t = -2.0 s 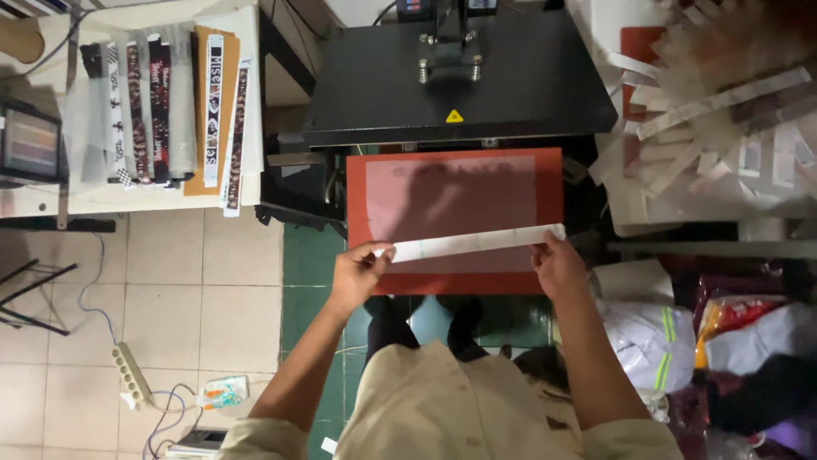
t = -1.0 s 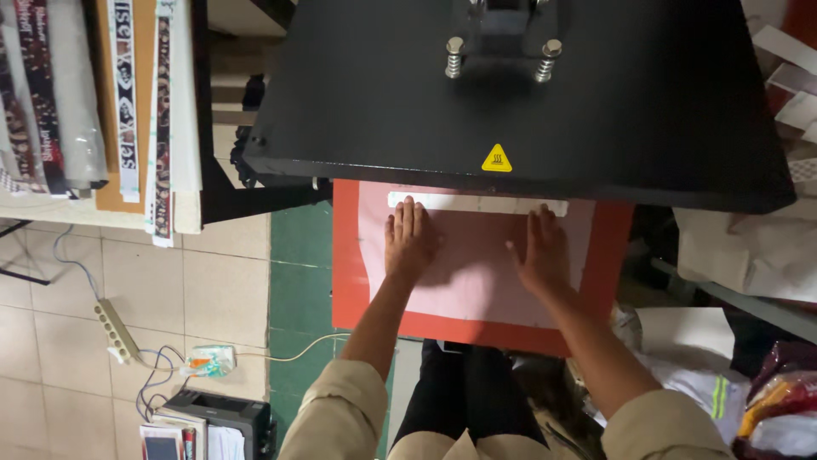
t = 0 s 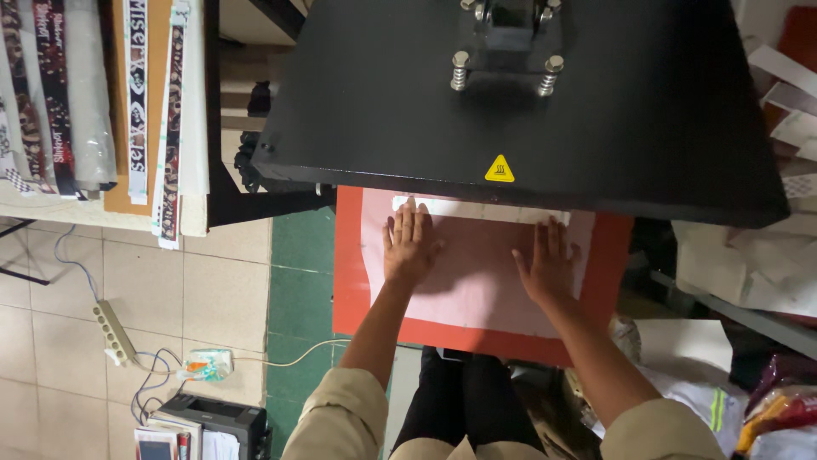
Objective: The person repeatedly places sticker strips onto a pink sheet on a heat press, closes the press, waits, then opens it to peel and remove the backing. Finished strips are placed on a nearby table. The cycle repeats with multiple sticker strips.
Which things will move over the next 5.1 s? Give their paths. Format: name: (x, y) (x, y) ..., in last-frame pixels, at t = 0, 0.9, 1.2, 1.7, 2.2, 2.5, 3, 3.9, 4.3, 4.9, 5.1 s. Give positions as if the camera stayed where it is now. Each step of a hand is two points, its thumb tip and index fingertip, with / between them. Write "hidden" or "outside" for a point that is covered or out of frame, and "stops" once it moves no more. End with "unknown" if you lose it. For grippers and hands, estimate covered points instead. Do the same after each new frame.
black heat press lid with handle: (511, 97) (511, 97) (511, 97) (511, 97) (511, 107) (492, 114) (487, 112) (486, 120) stops
red press tray with pink sheet: (477, 266) (476, 251) (478, 234) (458, 264) stops
left hand: (443, 242)/(418, 204) (467, 335)/(465, 327) (467, 311)/(470, 302) (607, 109)/(609, 47) outside (526, 197)/(518, 189) (507, 217)/(503, 215) (502, 220)/(496, 204) (423, 287)/(420, 271) (353, 349)/(351, 334) (315, 341)/(313, 326)
right hand: (515, 250)/(541, 218) (509, 284)/(524, 259) (486, 352)/(482, 337) (537, 234)/(540, 207) (640, 53)/outside (545, 194)/(541, 189) (509, 224)/(508, 226) (508, 235)/(514, 205) (493, 281)/(504, 244) (395, 342)/(389, 305) (359, 325)/(355, 288)

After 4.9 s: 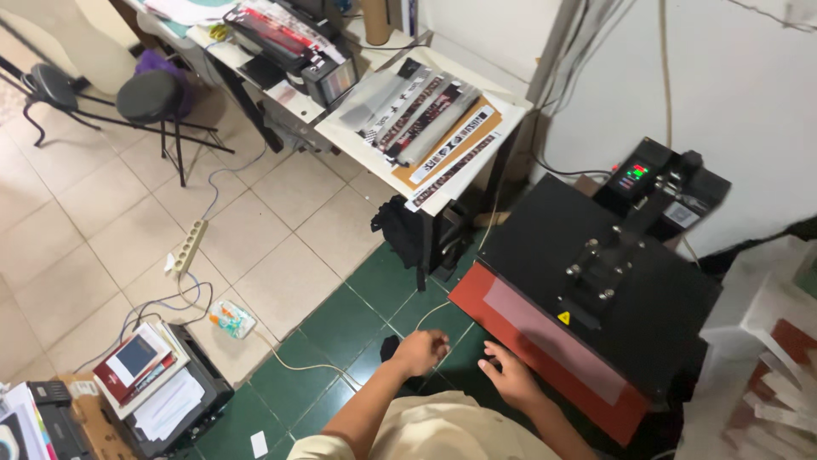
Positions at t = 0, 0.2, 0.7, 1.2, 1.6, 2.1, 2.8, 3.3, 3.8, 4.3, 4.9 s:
brown patterned strip with white border: (454, 170) (454, 170) (454, 170) (458, 172) (454, 172) (459, 179) (459, 181) (463, 183) (468, 179) (446, 197) (469, 163)
left hand: (444, 351)/(444, 343) (426, 328)/(425, 320) (409, 262)/(407, 254) (428, 215)/(415, 207) (414, 207)/(409, 211) (417, 216)/(418, 221) (433, 227)/(419, 214) (435, 226)/(427, 217) (449, 213)/(450, 215) (416, 237)/(416, 238) (451, 199)/(446, 203)
right hand: (479, 361)/(484, 339) (461, 336)/(467, 316) (462, 325)/(474, 310) (469, 309)/(478, 299) (466, 261)/(472, 254) (456, 257)/(460, 259) (471, 281)/(469, 284) (475, 278)/(472, 282) (454, 226)/(448, 232) (461, 172)/(459, 172) (489, 180)/(491, 187)

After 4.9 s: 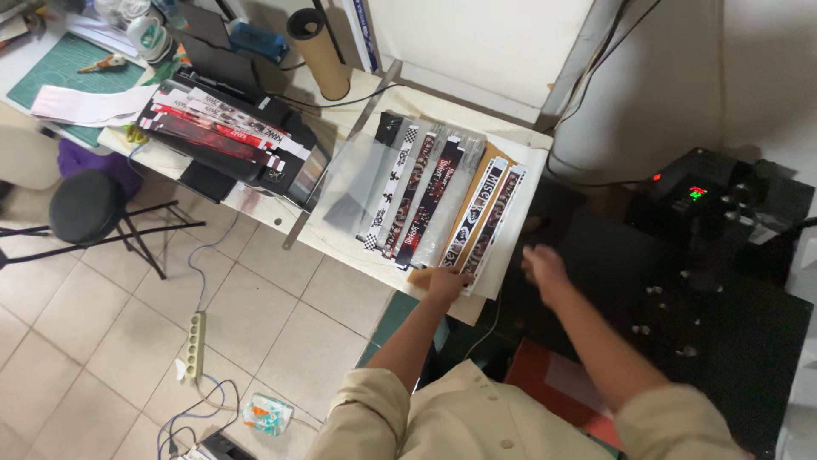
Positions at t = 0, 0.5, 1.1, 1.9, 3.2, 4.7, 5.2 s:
left hand: (479, 273)/(473, 275) (465, 294)/(455, 285) (427, 297)/(425, 297) (398, 254)/(401, 258) (382, 252)/(388, 249) (391, 246)/(394, 244) (388, 230)/(390, 228)
right hand: (519, 243)/(522, 246) (545, 362)/(541, 361) (484, 319)/(486, 310) (510, 340)/(510, 332) (498, 343)/(496, 341) (498, 350)/(498, 351) (498, 350)/(495, 352)

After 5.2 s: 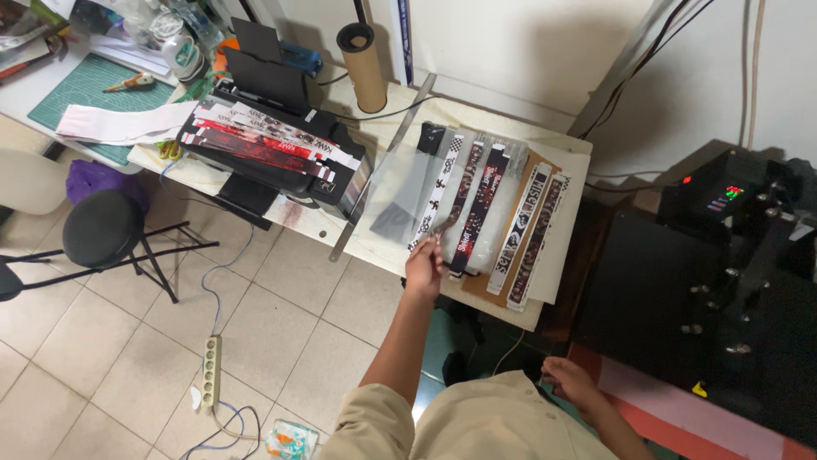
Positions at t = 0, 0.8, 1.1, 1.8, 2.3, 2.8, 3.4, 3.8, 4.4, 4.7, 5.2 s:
left hand: (432, 239)/(434, 237) (437, 254)/(437, 253) (436, 260)/(436, 259) (457, 270)/(454, 266) (453, 263)/(450, 266) (454, 280)/(454, 281) (514, 309)/(505, 298) (549, 353)/(532, 336) (592, 400)/(566, 374) (596, 391)/(572, 370) (604, 395)/(582, 376)
right hand: (546, 357)/(541, 360) (547, 358)/(542, 360) (546, 359)/(542, 361) (546, 360)/(542, 362) (550, 365)/(545, 370) (549, 365)/(544, 365) (567, 331)/(571, 315) (598, 346)/(603, 328) (650, 395)/(670, 362) (664, 394)/(686, 362) (667, 399)/(687, 365)

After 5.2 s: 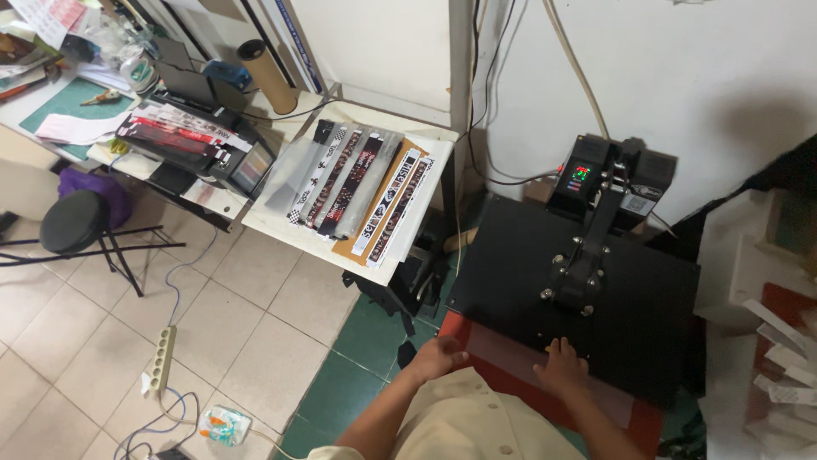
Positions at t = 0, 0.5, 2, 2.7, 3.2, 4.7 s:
left hand: (465, 356)/(456, 344) (458, 349)/(450, 342) (425, 364)/(421, 351) (455, 381)/(464, 375) (507, 393)/(512, 394) (540, 367)/(535, 362)
right hand: (535, 366)/(557, 336) (534, 367)/(556, 337) (495, 396)/(510, 379) (518, 444)/(537, 430) (590, 443)/(599, 429) (585, 418)/(598, 411)

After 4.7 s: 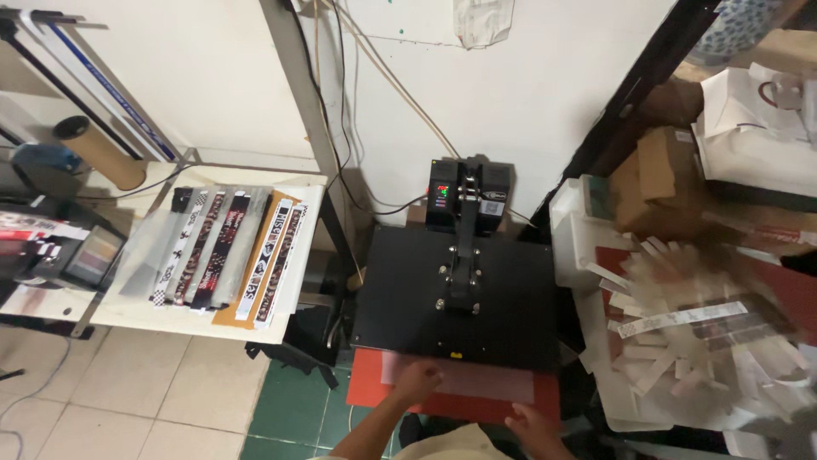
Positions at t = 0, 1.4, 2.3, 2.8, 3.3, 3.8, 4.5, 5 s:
left hand: (445, 375)/(442, 372) (447, 378)/(438, 374) (437, 379)/(433, 378) (441, 377)/(437, 375) (434, 382)/(426, 374) (397, 401)/(386, 393) (375, 407)/(367, 403) (363, 401)/(356, 394)
right hand: (493, 408)/(504, 398) (500, 379)/(499, 363) (499, 392)/(501, 379) (498, 390)/(502, 378) (483, 385)/(480, 364) (452, 385)/(444, 366) (431, 388)/(424, 366) (422, 387)/(418, 365)

